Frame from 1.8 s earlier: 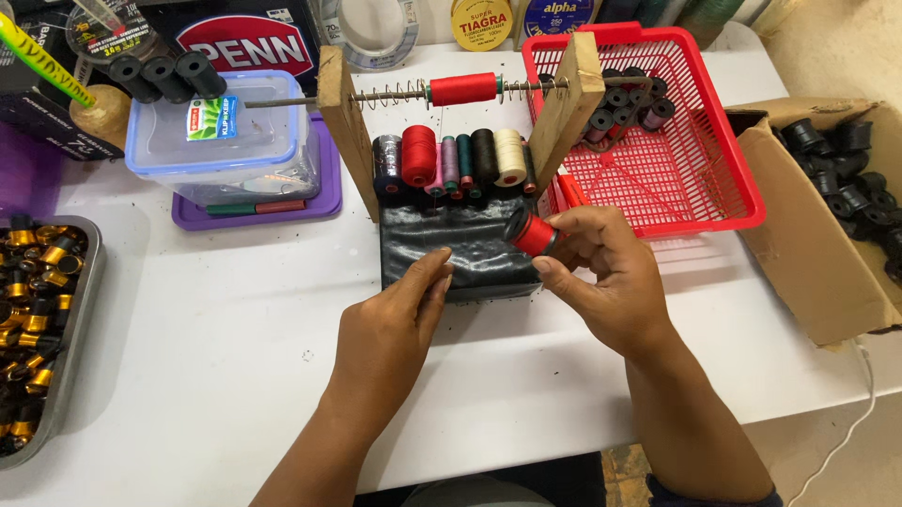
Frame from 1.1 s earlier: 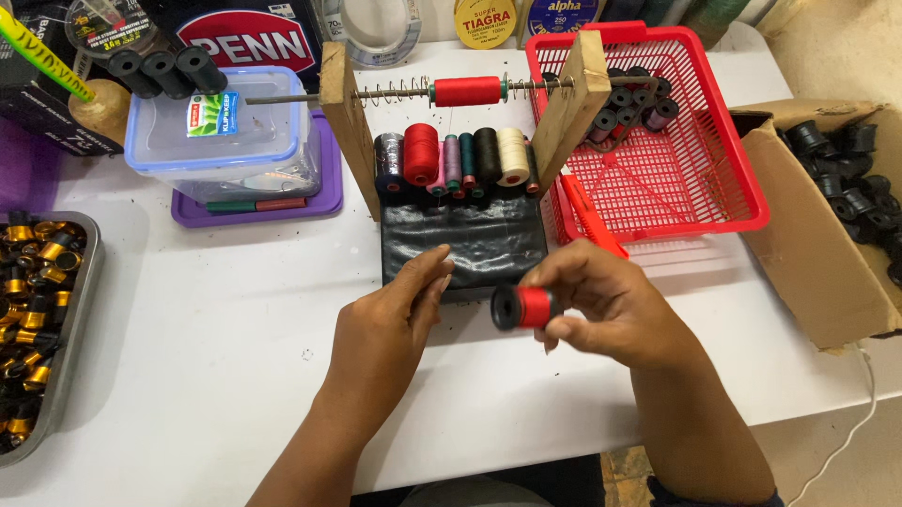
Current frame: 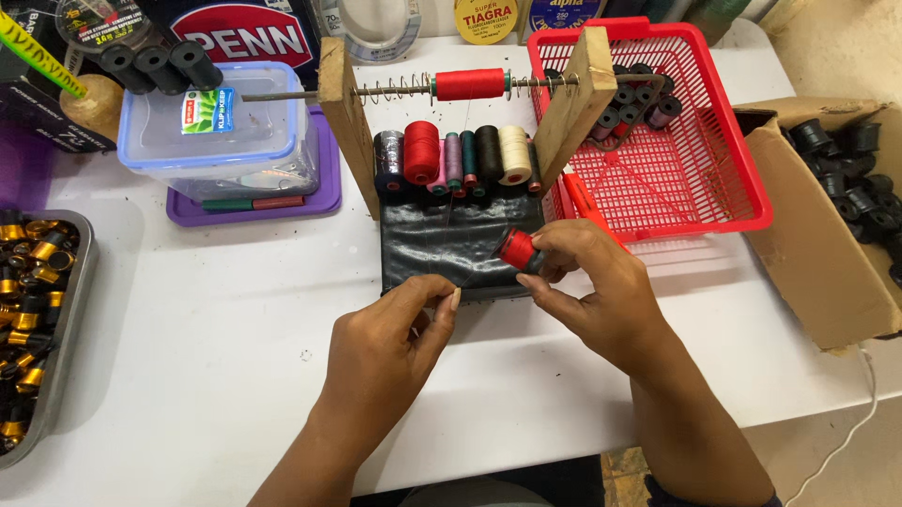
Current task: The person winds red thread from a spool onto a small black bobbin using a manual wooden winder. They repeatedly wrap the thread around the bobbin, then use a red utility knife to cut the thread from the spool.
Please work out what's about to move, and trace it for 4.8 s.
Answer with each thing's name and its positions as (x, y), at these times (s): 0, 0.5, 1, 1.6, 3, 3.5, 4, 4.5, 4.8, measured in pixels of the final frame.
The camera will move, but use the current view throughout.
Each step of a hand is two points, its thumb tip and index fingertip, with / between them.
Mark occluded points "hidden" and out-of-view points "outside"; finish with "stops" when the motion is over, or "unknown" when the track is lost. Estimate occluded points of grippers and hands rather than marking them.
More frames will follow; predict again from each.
small black bobbin with red thread: (520, 251) (548, 231) (561, 238) (561, 245) (521, 250) (530, 243) (541, 247) (547, 287) (520, 360)
left hand: (451, 300)/(451, 300) (446, 298)/(445, 263) (444, 296)/(445, 261) (444, 296)/(445, 260) (446, 307)/(446, 305) (456, 302)/(451, 282) (454, 303)/(451, 268) (448, 299)/(454, 264) (432, 284)/(443, 251)
right hand: (525, 281)/(539, 245) (552, 263)/(575, 227) (578, 259)/(587, 230) (588, 263)/(580, 237) (526, 279)/(540, 246) (535, 277)/(557, 235) (554, 277)/(568, 241) (575, 308)/(561, 271) (546, 373)/(524, 332)

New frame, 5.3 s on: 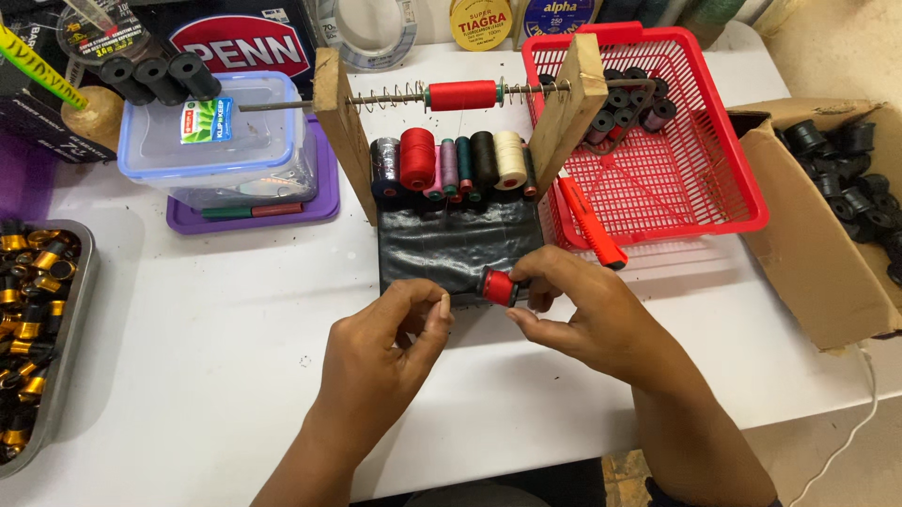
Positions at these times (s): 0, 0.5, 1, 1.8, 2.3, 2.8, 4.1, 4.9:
small black bobbin with red thread: (499, 287) (516, 259) (546, 245) (534, 328) (490, 318) (507, 258) (537, 241) (516, 341)
left hand: (442, 310)/(441, 308) (452, 310)/(451, 308) (451, 306)/(451, 270) (446, 304)/(449, 265) (415, 292)/(420, 287) (442, 311)/(444, 306) (434, 297)/(436, 273) (427, 292)/(430, 272)
right hand: (511, 317)/(516, 286) (522, 291)/(536, 253) (550, 279)/(570, 239) (565, 353)/(553, 305) (505, 344)/(503, 311) (513, 288)/(523, 256) (544, 275)/(563, 235) (546, 364)/(530, 316)

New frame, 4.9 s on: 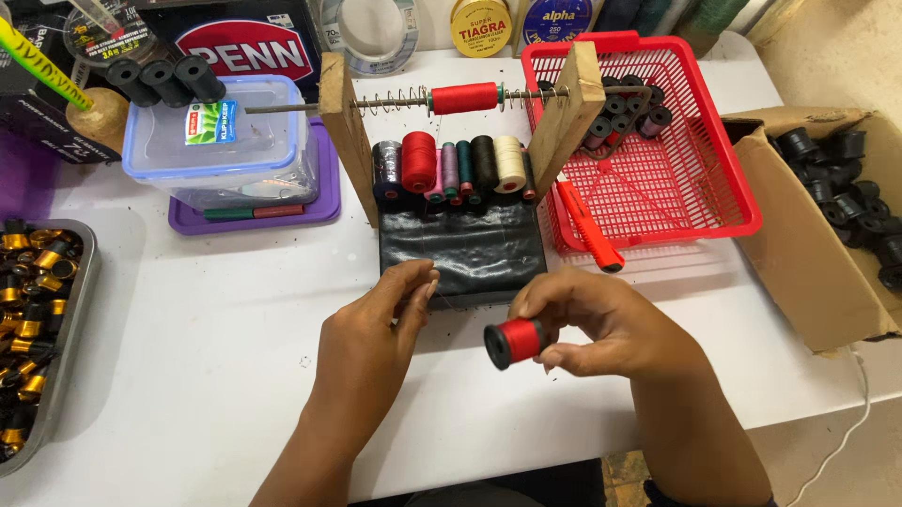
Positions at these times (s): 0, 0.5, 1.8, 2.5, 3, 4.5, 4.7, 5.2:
small black bobbin with red thread: (516, 341) (498, 276) (544, 248) (515, 368) (500, 278) (541, 243) (542, 252) (508, 367)
left hand: (428, 293)/(431, 274) (431, 310)/(433, 303) (442, 306)/(444, 279) (435, 297)/(440, 278) (443, 313)/(443, 307) (439, 305)/(440, 277) (443, 308)/(444, 276) (433, 298)/(435, 273)
right hand: (544, 364)/(529, 316) (511, 306)/(513, 273) (555, 279)/(570, 243) (545, 384)/(525, 347) (509, 309)/(517, 281) (561, 264)/(564, 238) (569, 263)/(557, 244) (538, 383)/(520, 347)

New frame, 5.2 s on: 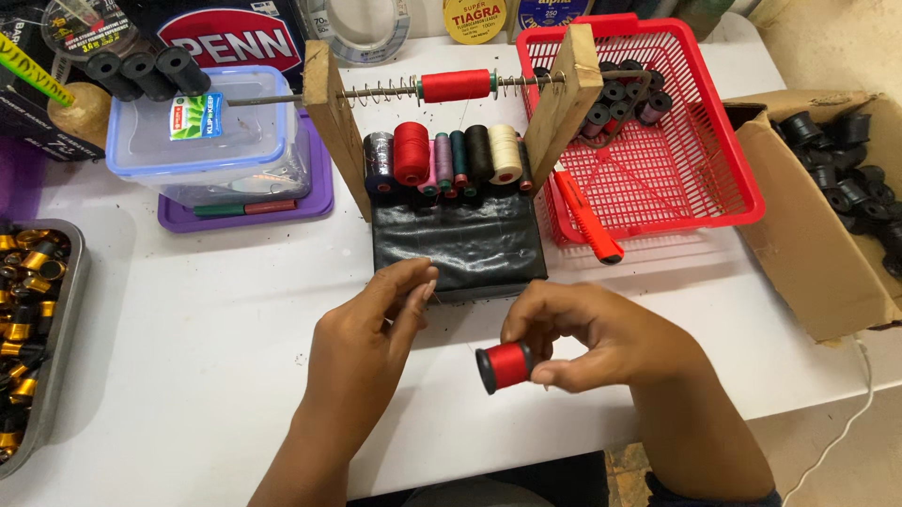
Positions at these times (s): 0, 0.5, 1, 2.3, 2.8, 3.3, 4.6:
small black bobbin with red thread: (505, 365) (505, 258) (524, 240) (553, 243) (526, 357) (493, 280) (531, 232)
left hand: (426, 295)/(428, 270) (437, 312)/(440, 314) (441, 311)/(444, 311) (437, 300)/(441, 270) (441, 305)/(449, 274) (423, 302)/(429, 291) (430, 298)/(428, 277)
right hand: (535, 380)/(516, 344) (511, 288)/(521, 260) (524, 273)/(546, 245) (571, 267)/(580, 237) (563, 372)/(542, 335) (507, 311)/(510, 283) (531, 264)/(553, 230)

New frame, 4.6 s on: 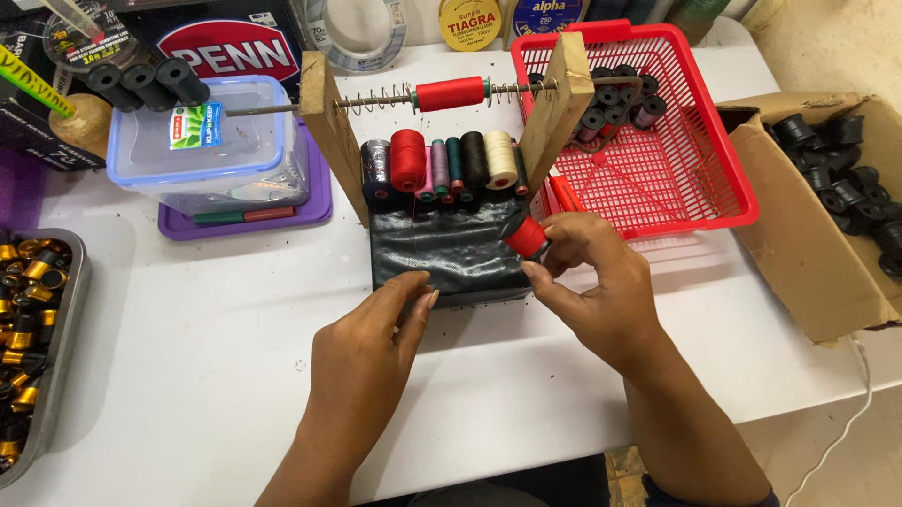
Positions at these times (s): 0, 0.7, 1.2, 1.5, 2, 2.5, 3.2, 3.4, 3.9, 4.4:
small black bobbin with red thread: (526, 237) (537, 250) (535, 278) (508, 368) (491, 273) (505, 260) (541, 248) (541, 257) (475, 344) (501, 257)
left hand: (427, 303)/(424, 282) (427, 303)/(429, 284) (425, 300)/(430, 286) (425, 302)/(433, 287) (437, 313)/(438, 304) (438, 308)/(441, 288) (436, 305)/(438, 282) (434, 303)/(436, 281) (421, 298)/(425, 272) (438, 310)/(441, 300)
right hand: (526, 268)/(547, 234) (557, 268)/(558, 244) (566, 286)/(553, 267) (537, 384)/(520, 346) (502, 305)/(506, 276) (511, 298)/(529, 259) (564, 263)/(557, 243) (569, 269)/(555, 249) (496, 370)/(491, 342) (505, 292)/(520, 258)

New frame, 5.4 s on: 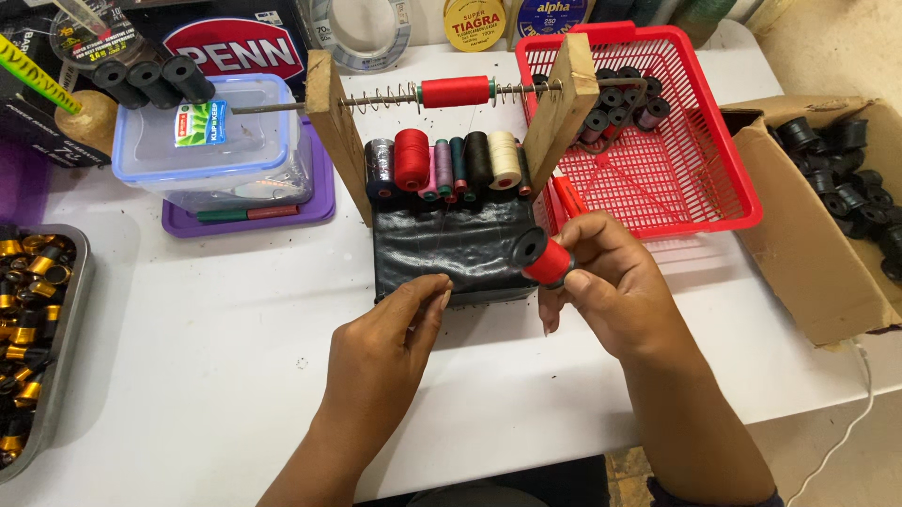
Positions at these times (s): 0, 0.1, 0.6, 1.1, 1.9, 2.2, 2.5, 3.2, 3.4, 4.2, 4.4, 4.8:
small black bobbin with red thread: (544, 258) (545, 261) (489, 371) (503, 266) (509, 257) (510, 255) (514, 255) (542, 255) (543, 261) (485, 296) (494, 274) (507, 263)
left hand: (442, 304)/(444, 282) (440, 304)/(445, 283) (431, 302)/(432, 271) (442, 310)/(444, 307) (442, 306)/(441, 304) (442, 307)/(441, 303) (441, 303)/(443, 297) (440, 299)/(443, 284) (439, 298)/(442, 282) (432, 300)/(435, 287) (437, 307)/(441, 297) (442, 307)/(445, 294)
right hand: (566, 277)/(562, 251) (572, 280)/(564, 253) (517, 392)/(505, 359) (511, 299)/(523, 269) (514, 289)/(530, 262) (513, 287)/(527, 261) (516, 289)/(535, 253) (564, 275)/(560, 249) (571, 277)/(560, 251) (500, 327)/(501, 299) (506, 308)/(509, 277) (511, 296)/(522, 263)

